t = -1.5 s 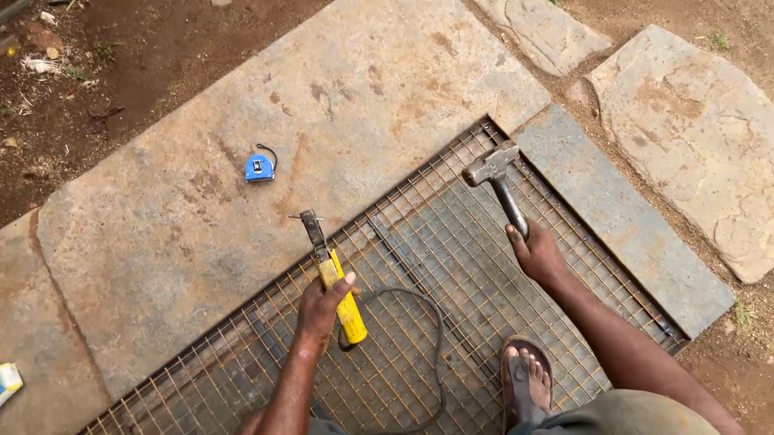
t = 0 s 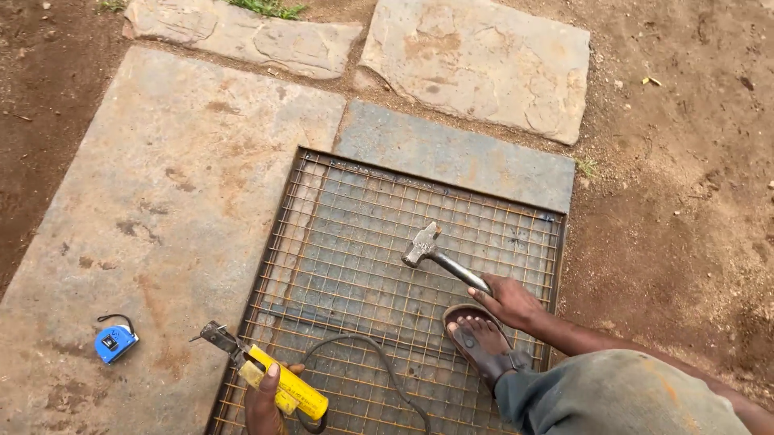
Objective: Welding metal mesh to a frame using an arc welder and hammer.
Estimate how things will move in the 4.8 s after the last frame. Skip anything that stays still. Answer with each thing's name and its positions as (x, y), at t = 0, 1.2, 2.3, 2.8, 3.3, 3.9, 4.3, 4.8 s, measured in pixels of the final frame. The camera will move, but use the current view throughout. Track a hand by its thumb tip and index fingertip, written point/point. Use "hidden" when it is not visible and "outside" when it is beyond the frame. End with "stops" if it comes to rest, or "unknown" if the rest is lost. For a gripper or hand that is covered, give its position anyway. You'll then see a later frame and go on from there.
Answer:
metal hammer: (444, 260) (550, 280) (362, 314) (335, 317) (270, 219) (275, 134) (274, 116) (272, 109)
yellow welding electrode holder with cable: (269, 375) (337, 312) (320, 351) (383, 281) (405, 203) (375, 177) (342, 168) (387, 137)
left hand: (272, 366)/(284, 363) (343, 317)/(345, 307) (331, 371)/(334, 335) (358, 329)/(310, 296) (265, 243)/(251, 217) (279, 141)/(264, 122) (277, 126)/(260, 107) (274, 121)/(260, 101)
right hand: (473, 294)/(485, 290) (571, 323)/(574, 335) (376, 333)/(371, 305) (391, 324)/(372, 278) (403, 219)/(409, 194) (375, 200)/(385, 165) (340, 194)/(350, 154) (383, 155)/(390, 131)

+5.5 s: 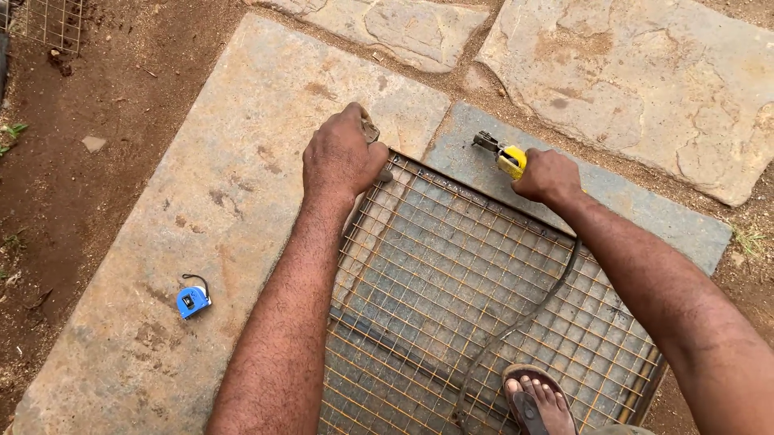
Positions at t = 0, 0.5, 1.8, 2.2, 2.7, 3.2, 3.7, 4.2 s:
yellow welding electrode holder with cable: (513, 162) (524, 160) (435, 184) (434, 185) (434, 184) (434, 188) (440, 188) (433, 185)
right hand: (518, 185)/(531, 167) (528, 184)/(541, 168) (432, 219)/(445, 173) (432, 218)/(443, 171) (432, 218)/(440, 170) (435, 221)/(439, 174) (439, 224)/(450, 176) (429, 217)/(446, 174)

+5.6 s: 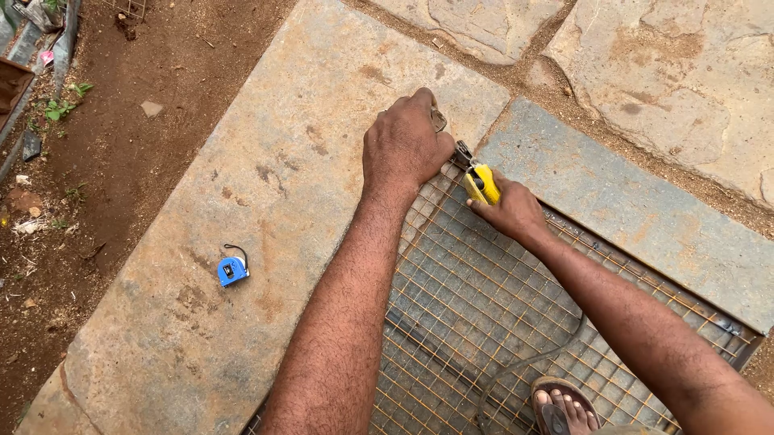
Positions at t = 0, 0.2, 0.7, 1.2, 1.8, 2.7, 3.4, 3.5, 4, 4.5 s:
yellow welding electrode holder with cable: (480, 182) (481, 178) (481, 183) (480, 182) (477, 182) (476, 184) (477, 183) (476, 181) (489, 170) (510, 179)
right hand: (472, 208)/(496, 170) (474, 212)/(495, 168) (470, 210)/(498, 174) (469, 209)/(495, 170) (467, 209)/(493, 170) (466, 212)/(493, 172) (468, 214)/(492, 171) (467, 214)/(492, 172) (474, 203)/(505, 163) (493, 205)/(529, 165)

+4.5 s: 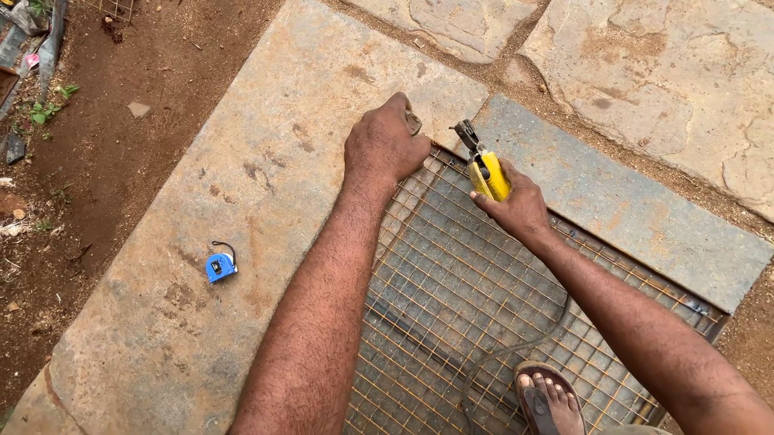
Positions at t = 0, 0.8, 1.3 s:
metal hammer: (414, 123) (367, 193) (362, 189)
yellow welding electrode holder with cable: (487, 173) (448, 208) (440, 205)
left hand: (414, 143)/(403, 114) (386, 202)/(353, 177) (371, 203)/(353, 178)
right hand: (472, 197)/(505, 160) (443, 231)/(457, 191) (436, 232)/(451, 192)

